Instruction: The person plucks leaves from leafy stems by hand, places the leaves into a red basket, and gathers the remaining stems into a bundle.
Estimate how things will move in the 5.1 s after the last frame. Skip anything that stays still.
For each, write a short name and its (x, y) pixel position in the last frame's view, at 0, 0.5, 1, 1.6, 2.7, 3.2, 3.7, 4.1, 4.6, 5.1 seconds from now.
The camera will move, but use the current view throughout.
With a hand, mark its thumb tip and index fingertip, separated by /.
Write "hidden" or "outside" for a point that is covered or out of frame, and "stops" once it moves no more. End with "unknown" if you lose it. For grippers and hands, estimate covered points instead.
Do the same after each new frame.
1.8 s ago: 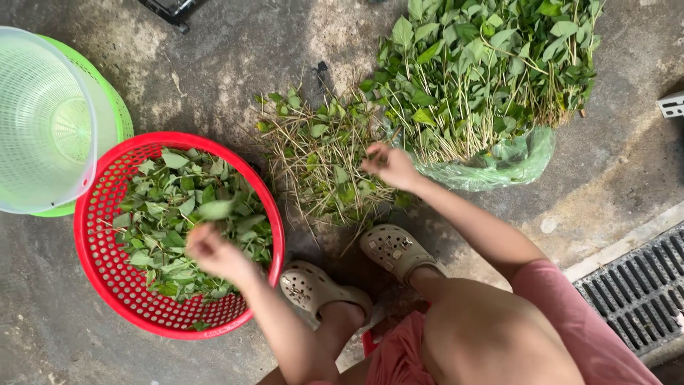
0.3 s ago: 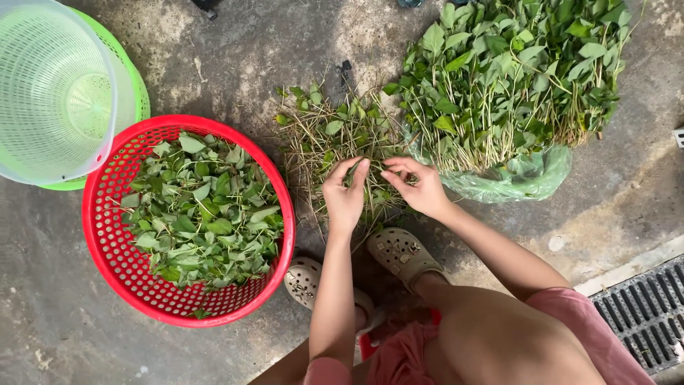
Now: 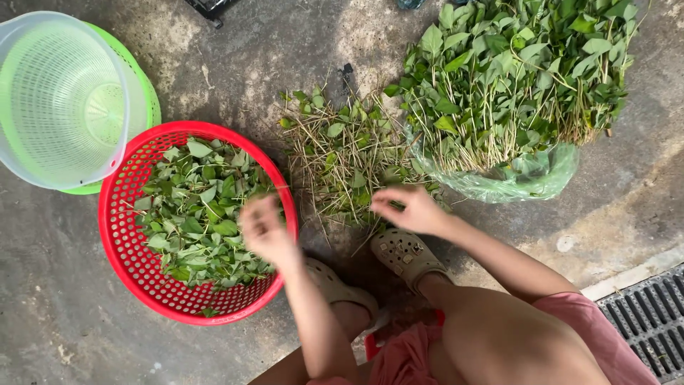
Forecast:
left hand: (266, 199)/(262, 195) (316, 142)/(310, 129) (316, 112)/(316, 109) (313, 167)/(312, 162) (339, 194)/(339, 182) (343, 200)/(345, 196) (251, 218)/(251, 218) (344, 196)/(337, 188) (360, 191)/(347, 183) (426, 189)/(431, 182)
right hand: (377, 210)/(371, 202) (360, 250)/(361, 229) (379, 215)/(389, 181) (362, 206)/(384, 168) (331, 161)/(336, 171) (339, 189)/(338, 192) (354, 223)/(351, 213) (398, 212)/(400, 206) (433, 212)/(444, 212) (428, 211)/(431, 201)

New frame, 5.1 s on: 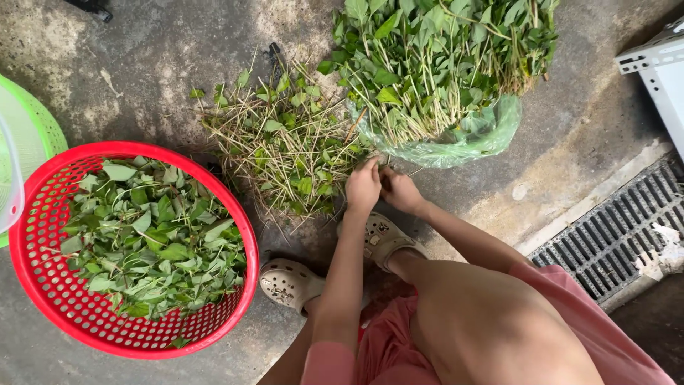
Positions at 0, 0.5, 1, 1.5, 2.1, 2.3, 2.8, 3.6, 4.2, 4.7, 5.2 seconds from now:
left hand: (375, 168)/(378, 159) (372, 170)/(369, 168) (147, 278)/(126, 292) (331, 205)/(324, 199) (364, 210)/(355, 203) (369, 203)/(362, 200) (314, 169)/(312, 162) (384, 114)/(376, 111) (405, 116)/(405, 121) (426, 112)/(409, 129) (415, 119)/(385, 120)
right hand: (381, 188)/(382, 178) (385, 186)/(391, 176) (382, 188)/(395, 165) (359, 174)/(354, 173) (382, 161)/(387, 162) (386, 169)/(404, 171) (370, 180)/(366, 173) (397, 158)/(406, 154) (454, 119)/(464, 99) (441, 116)/(448, 111) (437, 118)/(454, 96)

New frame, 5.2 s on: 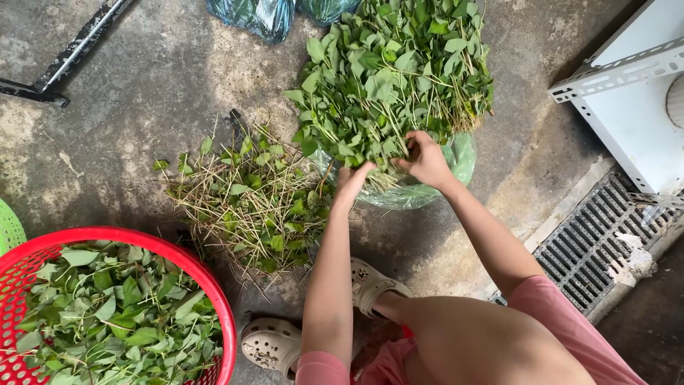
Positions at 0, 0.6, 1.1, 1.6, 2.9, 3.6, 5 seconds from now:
bunch of leafy green stems: (355, 120) (353, 121) (353, 119) (340, 124) (336, 119) (372, 94) (408, 122)
left hand: (376, 162)/(348, 166) (377, 167)/(367, 177) (384, 164)/(370, 176) (367, 168)/(326, 159) (348, 167)/(346, 168) (350, 153)/(347, 135) (395, 177)/(389, 164)
right hand: (394, 162)/(406, 140) (392, 165)/(405, 142) (389, 170)/(404, 137) (393, 161)/(406, 135) (377, 153)/(398, 127) (408, 121)/(439, 85) (391, 172)/(383, 174)

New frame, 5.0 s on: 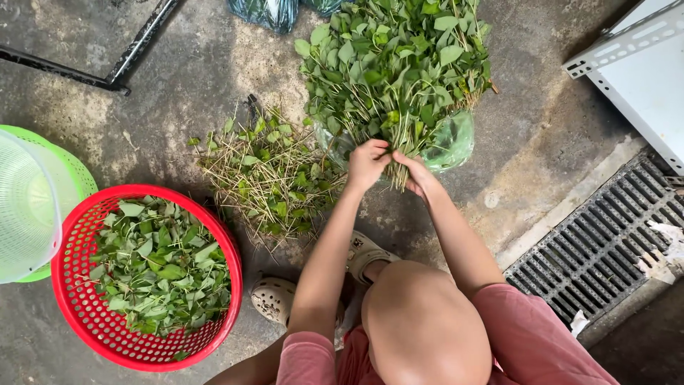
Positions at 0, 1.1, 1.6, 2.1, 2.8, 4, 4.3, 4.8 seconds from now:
bunch of leafy green stems: (390, 98) (401, 96) (360, 119) (313, 138) (273, 150) (314, 147) (309, 148) (308, 147)
left hand: (393, 155)/(390, 144) (342, 158)/(351, 153) (325, 204)/(324, 196) (294, 233)/(292, 225) (157, 282)/(136, 287) (290, 219)/(290, 214) (287, 223)/(287, 219) (290, 235)/(287, 228)
right hand: (395, 152)/(390, 155) (393, 159)/(390, 159) (335, 194)/(337, 180) (317, 213)/(315, 199) (296, 222)/(296, 219) (315, 212)/(313, 199) (313, 219)/(315, 209) (315, 216)/(314, 206)

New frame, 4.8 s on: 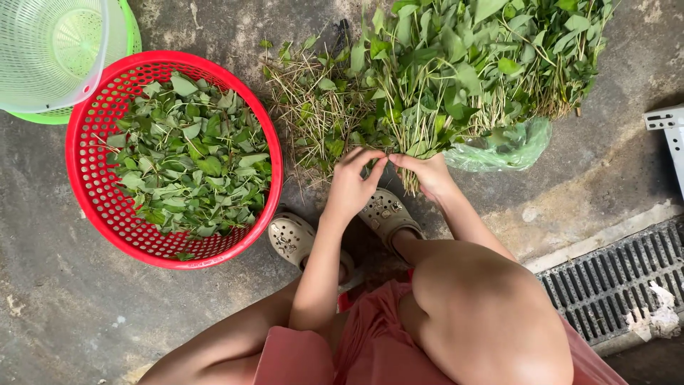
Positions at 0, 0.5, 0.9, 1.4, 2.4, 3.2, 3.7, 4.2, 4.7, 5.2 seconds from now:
bunch of leafy green stems: (422, 88) (406, 84) (410, 81) (444, 81) (436, 78) (406, 83) (411, 78) (441, 77) (445, 75) (425, 88)
left hand: (382, 162)/(381, 155) (282, 145)/(278, 147) (357, 154)/(349, 149) (363, 144)/(363, 142) (365, 159)/(365, 155) (333, 145)/(333, 145) (381, 145)/(374, 143) (368, 150)/(362, 139) (286, 139)/(277, 133) (386, 155)/(386, 151)

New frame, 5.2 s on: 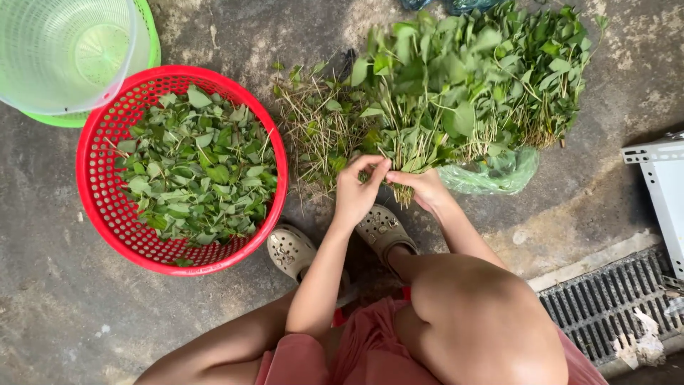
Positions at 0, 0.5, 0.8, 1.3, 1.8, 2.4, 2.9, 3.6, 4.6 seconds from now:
bunch of leafy green stems: (422, 105) (435, 94) (423, 104) (408, 103) (439, 99) (428, 99) (415, 101) (451, 94) (454, 90)
left hand: (385, 165)/(385, 161) (349, 149)/(328, 136) (386, 167)/(384, 159) (386, 161)/(380, 158) (381, 153)/(374, 148) (365, 159)/(367, 156) (299, 147)/(295, 144) (360, 146)/(355, 146) (375, 159)/(384, 151)
right hand: (391, 178)/(390, 168) (403, 159)/(394, 156) (398, 180)/(398, 173) (389, 180)/(390, 156) (398, 166)/(400, 156) (393, 173)/(397, 164) (383, 173)/(383, 158) (404, 159)/(410, 148) (405, 165)/(407, 153)

